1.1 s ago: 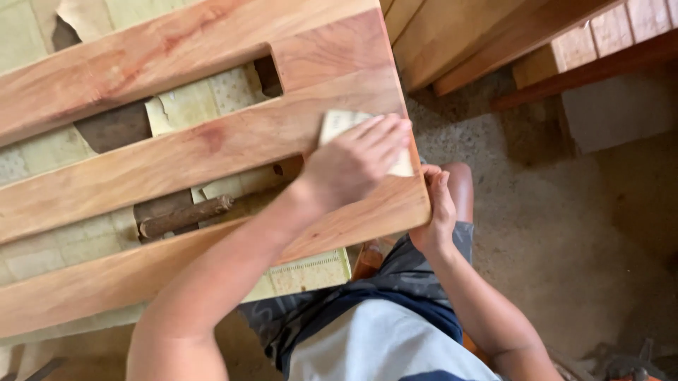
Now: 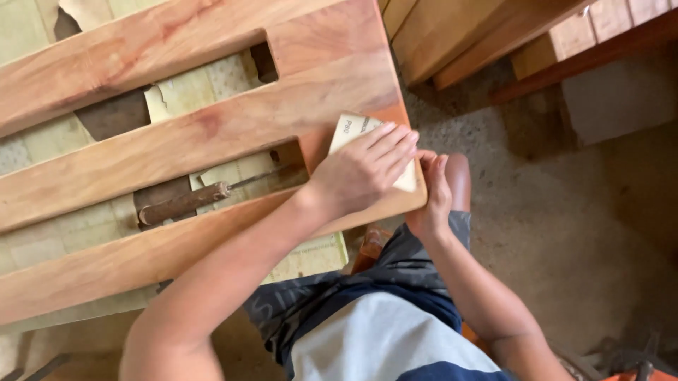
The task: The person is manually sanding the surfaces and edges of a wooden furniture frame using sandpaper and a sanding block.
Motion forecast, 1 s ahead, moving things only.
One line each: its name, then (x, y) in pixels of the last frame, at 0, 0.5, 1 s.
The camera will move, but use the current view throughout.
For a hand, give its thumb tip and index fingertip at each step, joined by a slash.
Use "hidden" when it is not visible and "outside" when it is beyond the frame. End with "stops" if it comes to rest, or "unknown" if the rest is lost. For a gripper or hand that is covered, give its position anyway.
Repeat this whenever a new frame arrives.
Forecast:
cream folded sandpaper: (372, 152) (310, 187) (375, 172)
left hand: (398, 166)/(408, 147) (356, 212)/(359, 176) (398, 192)/(410, 169)

